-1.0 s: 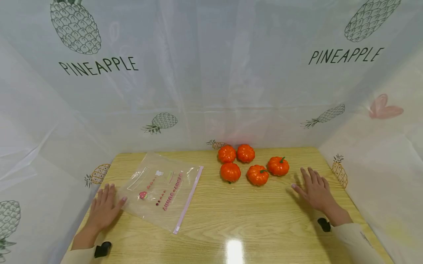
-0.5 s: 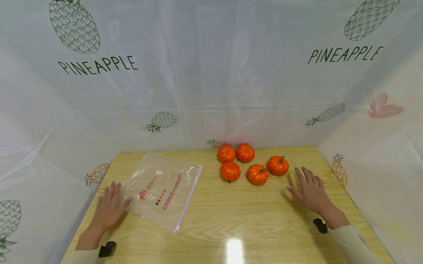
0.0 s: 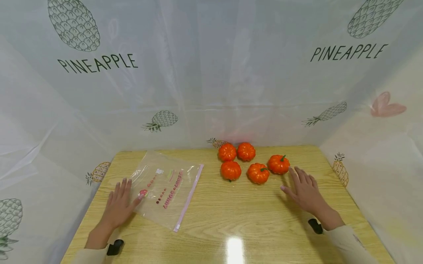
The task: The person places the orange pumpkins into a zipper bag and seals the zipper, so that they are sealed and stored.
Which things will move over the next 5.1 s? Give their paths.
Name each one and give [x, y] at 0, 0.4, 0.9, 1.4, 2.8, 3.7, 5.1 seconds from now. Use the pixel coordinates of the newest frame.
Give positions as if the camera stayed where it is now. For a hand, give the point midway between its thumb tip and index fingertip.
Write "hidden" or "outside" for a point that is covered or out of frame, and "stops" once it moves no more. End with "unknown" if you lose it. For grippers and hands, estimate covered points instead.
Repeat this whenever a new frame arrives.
left hand: [133, 190] [141, 191] [152, 193] [162, 195] [184, 205] [184, 207] [178, 205]
right hand: [288, 180] [284, 180] [281, 181] [278, 182] [271, 180] [267, 178] [260, 175]

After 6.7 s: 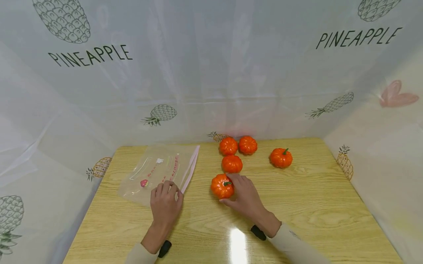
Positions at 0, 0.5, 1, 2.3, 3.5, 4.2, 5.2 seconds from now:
small orange pumpkin: [223, 186] [209, 189] [200, 188] [194, 187] [193, 185] [188, 181] [180, 181]
left hand: [175, 193] [176, 193] [178, 193] [179, 192] [182, 194] stops
right hand: [225, 191] [209, 194] [201, 191] [194, 190] [192, 189] [192, 185] [199, 185]

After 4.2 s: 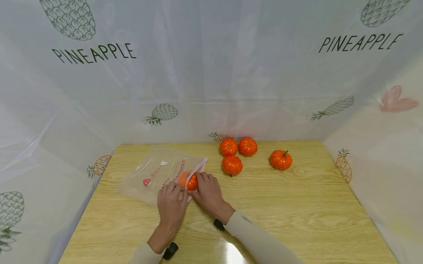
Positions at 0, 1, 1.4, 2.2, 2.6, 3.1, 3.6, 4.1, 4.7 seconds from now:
small orange pumpkin: [188, 180] [179, 183] stops
small orange pumpkin: [232, 165] [232, 165] [232, 165] [232, 165] [232, 165] [232, 165] [231, 165] [230, 169] [219, 183]
right hand: [192, 185] [199, 184] [229, 182] [244, 174] [243, 169] [239, 167] [235, 167] [234, 170] [222, 185]

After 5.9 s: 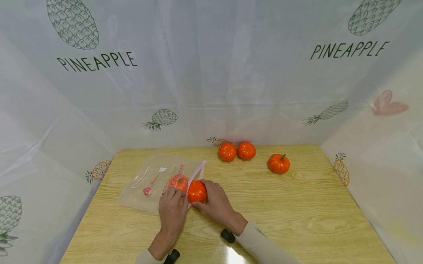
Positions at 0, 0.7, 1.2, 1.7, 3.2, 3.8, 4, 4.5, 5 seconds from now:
small orange pumpkin: [198, 192] [192, 188] [193, 186] [189, 185] [176, 187] stops
right hand: [196, 194] [191, 192] [196, 192] [194, 192] [225, 188] [263, 177] [273, 175] [289, 169] [288, 165]

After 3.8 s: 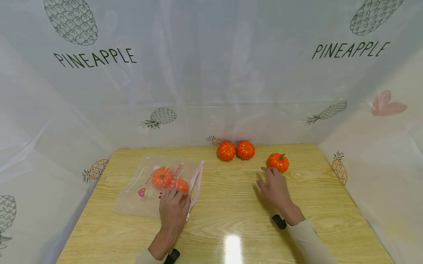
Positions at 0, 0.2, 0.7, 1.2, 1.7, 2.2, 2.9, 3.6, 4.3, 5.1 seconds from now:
small orange pumpkin: [278, 162] [278, 162] [278, 162] [278, 162] [277, 163] [277, 164] [261, 177] [223, 191] [200, 193] [189, 191]
right hand: [262, 177] [272, 175] [288, 168] [288, 165] [283, 164] [283, 166] [265, 179] [226, 195] [199, 195] [190, 194]

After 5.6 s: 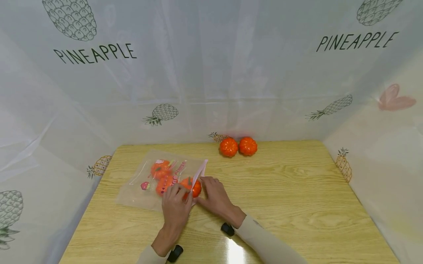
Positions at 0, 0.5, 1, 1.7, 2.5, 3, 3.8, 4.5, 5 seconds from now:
small orange pumpkin: [248, 146] [248, 146] [248, 146] [248, 146] [248, 146] [247, 146] [248, 148] [245, 170] [223, 179]
right hand: [197, 191] [194, 194] [195, 195] [237, 172] [254, 152] [251, 149] [253, 150] [250, 174] [227, 183]

